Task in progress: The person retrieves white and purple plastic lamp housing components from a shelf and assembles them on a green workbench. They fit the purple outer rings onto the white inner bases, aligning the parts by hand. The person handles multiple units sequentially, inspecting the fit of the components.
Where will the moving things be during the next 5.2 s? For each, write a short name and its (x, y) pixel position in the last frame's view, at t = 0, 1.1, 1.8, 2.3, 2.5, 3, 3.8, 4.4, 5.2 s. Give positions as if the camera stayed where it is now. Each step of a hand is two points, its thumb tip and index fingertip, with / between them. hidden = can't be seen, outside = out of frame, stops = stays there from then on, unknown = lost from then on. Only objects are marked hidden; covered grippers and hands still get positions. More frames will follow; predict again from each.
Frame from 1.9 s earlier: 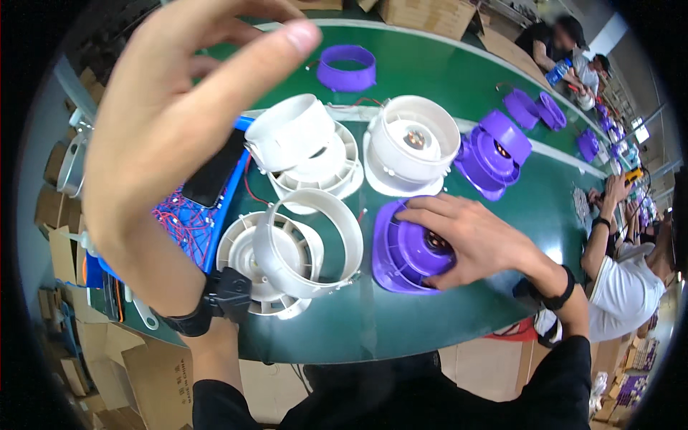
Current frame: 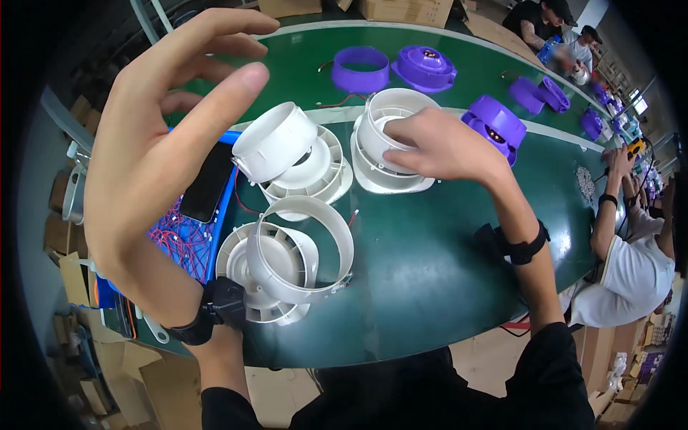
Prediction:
white plastic ring with wire: (301, 249) (345, 263) (387, 101) (388, 73) (386, 81) (356, 48) (368, 68) (365, 26) outside
white plastic ring with wire: (400, 129) (396, 156) stops
left hand: (253, 69)/(265, 34) (249, 80)/(252, 45) (310, 39)/(322, 7) (416, 86)/(322, 12) (370, 52)/(318, 31) (391, 35)/outside (302, 5)/outside (374, 108)/outside unknown
right hand: (391, 149)/(403, 138) (400, 305)/(396, 288) (439, 40)/(401, 68) (429, 12)/(441, 71) outside/(403, 13) (383, 86)/outside (415, 83)/outside (379, 51)/outside (378, 130)/outside

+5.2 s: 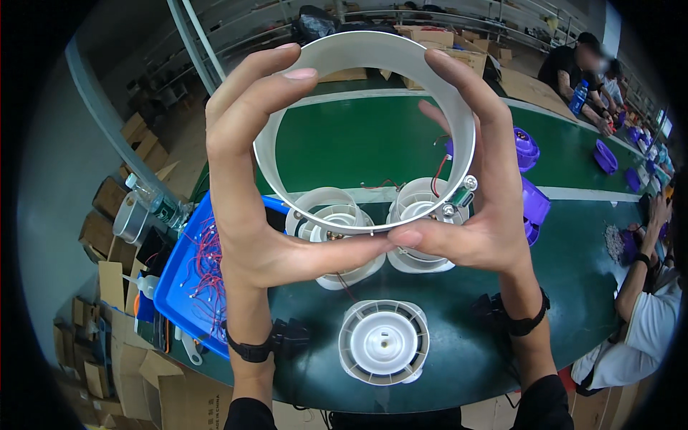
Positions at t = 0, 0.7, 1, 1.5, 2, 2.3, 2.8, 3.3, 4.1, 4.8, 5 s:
white plastic ring with wire: (365, 133) (400, 179) (383, 126) (410, 148) (402, 153) (371, 126) (414, 161) (404, 154) (395, 164) (386, 157) (379, 159)
left hand: (386, 233)/(290, 57) (391, 268)/(339, 58) (400, 224)/(292, 38) (408, 186)/(331, 72) (324, 123)/(333, 94) (345, 139)/(310, 68) (413, 246)/(376, 72) (412, 225)/(362, 78) (411, 207)/(371, 86) (364, 200)/(351, 86) (356, 198)/(352, 88)
right hand: (388, 247)/(436, 59) (393, 272)/(439, 86) (477, 118)/(443, 76) (458, 123)/(425, 117) (488, 186)/(449, 160) (470, 181)/(430, 108) (487, 171)/(414, 82) (444, 170)/(409, 78) (426, 175)/(408, 78) (413, 203)/(396, 95) (401, 211)/(396, 98)

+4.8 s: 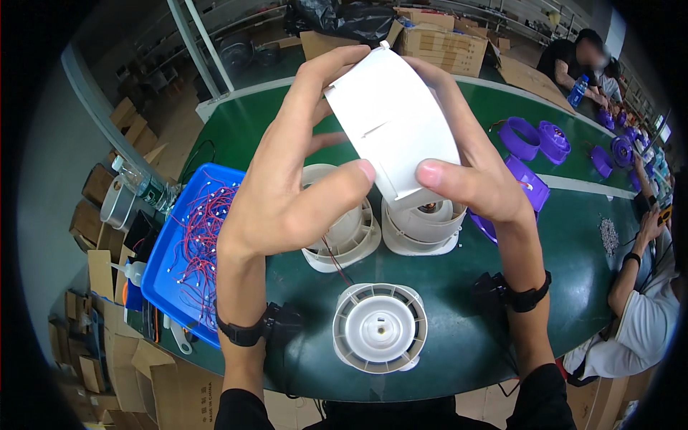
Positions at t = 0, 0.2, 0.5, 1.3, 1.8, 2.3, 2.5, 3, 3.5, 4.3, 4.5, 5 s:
white plastic ring with wire: (391, 127) (383, 129) (388, 128) (393, 125) (388, 133) (379, 152) (378, 149) (383, 149) (401, 151) (352, 128) (383, 78) (408, 130)
left hand: (369, 171)/(354, 53) (359, 169)/(355, 55) (363, 169)/(360, 56) (383, 172)/(367, 54) (392, 156)/(371, 55) (370, 110)/(359, 68) (385, 116)/(379, 67) (381, 128)/(368, 62) (327, 84)/(351, 59) (327, 102)/(302, 76) (284, 77)/(262, 51) (274, 70)/(269, 40)
right hand: (423, 176)/(400, 66) (409, 185)/(401, 69) (413, 182)/(402, 69) (411, 178)/(397, 74) (408, 196)/(397, 75) (405, 224)/(386, 85) (405, 225)/(387, 85) (414, 231)/(390, 81) (443, 236)/(387, 73) (391, 151)/(399, 62) (404, 70)/(412, 58) (414, 103)/(433, 94)

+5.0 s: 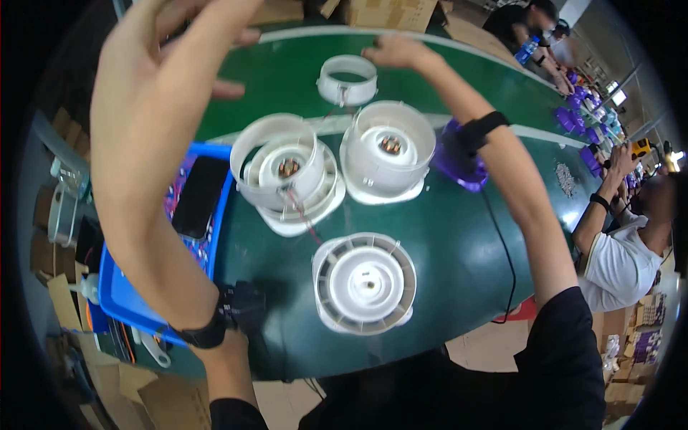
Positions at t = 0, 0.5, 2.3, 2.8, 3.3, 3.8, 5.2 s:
white finned motor base: (364, 283) (348, 285) (452, 70) stops
white plastic ring with wire: (277, 159) (277, 159) (257, 178) (303, 122) (367, 76) (371, 46) (360, 42)
right hand: (352, 55)/(369, 46) (385, 330)/(308, 306) (379, 121)/(344, 93) (360, 139)/(331, 60) (389, 92)/(387, 44) (399, 66)/(411, 25) (404, 59)/outside

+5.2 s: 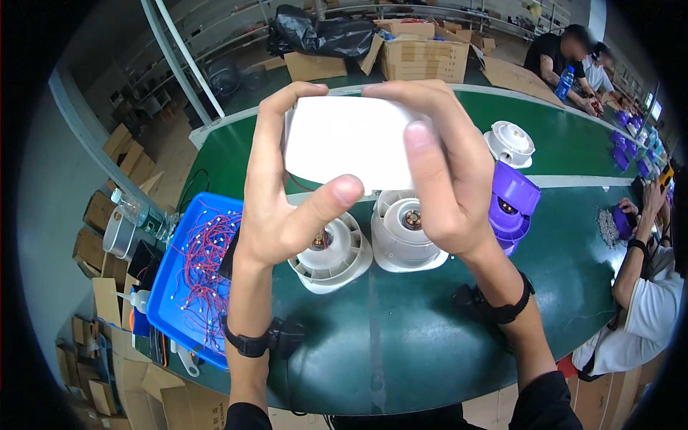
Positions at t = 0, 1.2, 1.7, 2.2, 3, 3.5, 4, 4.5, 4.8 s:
white plastic ring with wire: (360, 144) (346, 127) (344, 130) (351, 140) (364, 142) (359, 134) (360, 135) (344, 146) (344, 146)
left hand: (366, 184)/(319, 87) (369, 161)/(313, 80) (335, 132)/(292, 82) (357, 133)/(314, 95) (322, 121)/(317, 100) (314, 156)/(291, 98) (282, 129)/(259, 86) (263, 130)/(232, 83) (239, 139)/(225, 96)
right hand: (396, 161)/(383, 91) (365, 189)/(367, 89) (359, 196)/(374, 81) (367, 190)/(359, 107) (357, 188)/(378, 90) (397, 113)/(404, 108) (360, 146)/(370, 113) (341, 284)/(292, 240) (335, 272)/(296, 220)

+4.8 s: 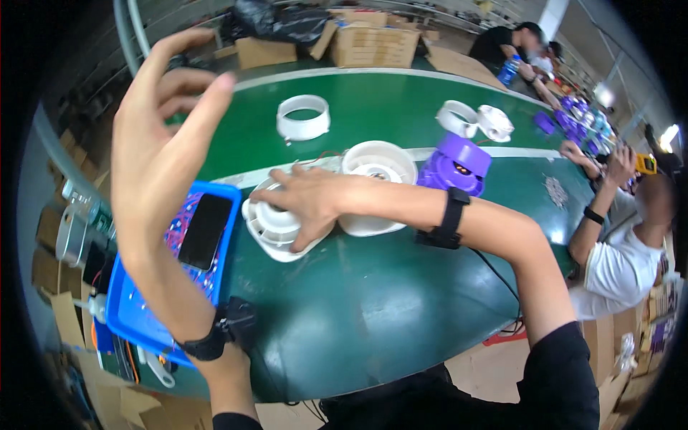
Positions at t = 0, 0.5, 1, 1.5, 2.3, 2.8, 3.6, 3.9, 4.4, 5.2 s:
white finned motor base: (285, 218) (316, 59) (366, 111) (415, 88) stops
white plastic ring with wire: (378, 174) (378, 174) (378, 174) (367, 182) (359, 117) (352, 116) (354, 107) (345, 110) (339, 117) (337, 117)
left hand: (228, 81)/(214, 42) (164, 97)/(144, 64) (184, 86)/(163, 61) (238, 99)/(230, 82) (332, 164)/(319, 60) (339, 206)/(324, 56) (352, 188)/(341, 49) (348, 127)/(310, 37) (304, 107)/(293, 31) (284, 105)/(292, 38)
right hand: (303, 247)/(257, 197) (317, 89)/(328, 27) (370, 121)/(363, 90) (362, 200)/(340, 149) (377, 148)/(367, 56) (368, 204)/(361, 61) (364, 191)/(377, 64) (353, 189)/(347, 100) (356, 192)/(344, 109) (351, 180)/(330, 124)

